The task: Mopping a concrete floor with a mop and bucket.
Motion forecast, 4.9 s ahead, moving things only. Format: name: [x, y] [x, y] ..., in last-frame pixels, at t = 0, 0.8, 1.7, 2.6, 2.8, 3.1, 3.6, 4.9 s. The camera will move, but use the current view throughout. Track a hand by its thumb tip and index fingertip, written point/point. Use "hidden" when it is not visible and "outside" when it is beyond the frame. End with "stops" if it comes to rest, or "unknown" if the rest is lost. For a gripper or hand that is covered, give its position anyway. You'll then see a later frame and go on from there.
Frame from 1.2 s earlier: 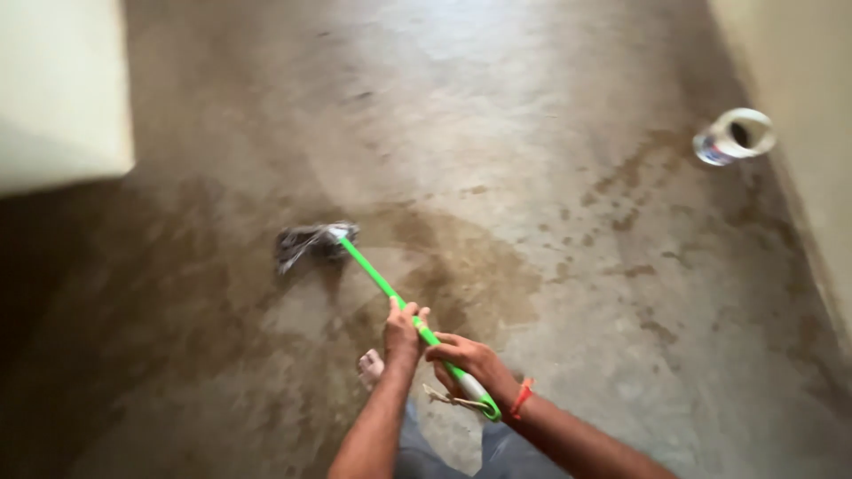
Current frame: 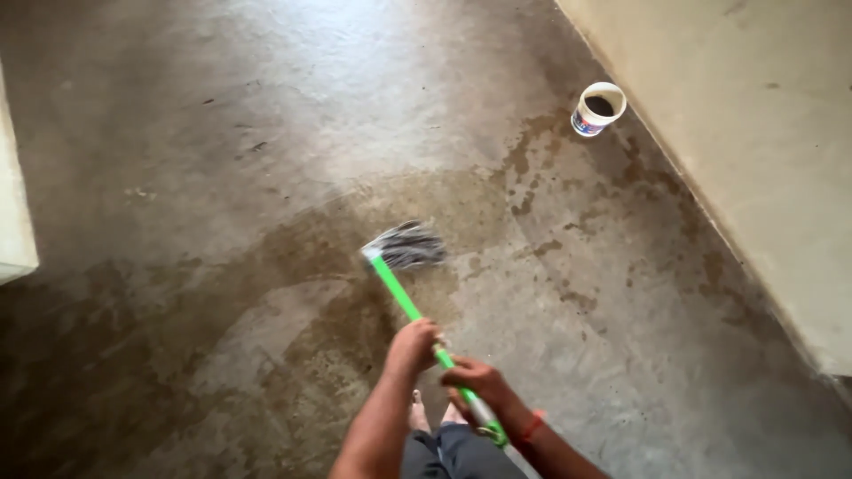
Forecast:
green-handled string mop: [409, 307] [376, 386] [582, 149] [784, 133] [829, 149] [829, 160] [733, 163] [654, 198]
left hand: [437, 347]/[435, 347] [423, 404]/[407, 387] [530, 330]/[523, 318] [613, 318]/[603, 311] [647, 318]/[639, 313] [674, 310]/[666, 304] [682, 303]/[674, 299] [655, 252]/[633, 236]
right hand: [457, 392]/[450, 384] [451, 438]/[441, 438] [615, 208]/[609, 201] [845, 176]/[802, 188] outside/[834, 201] outside [761, 200]/[754, 199] [715, 265]/[705, 255]

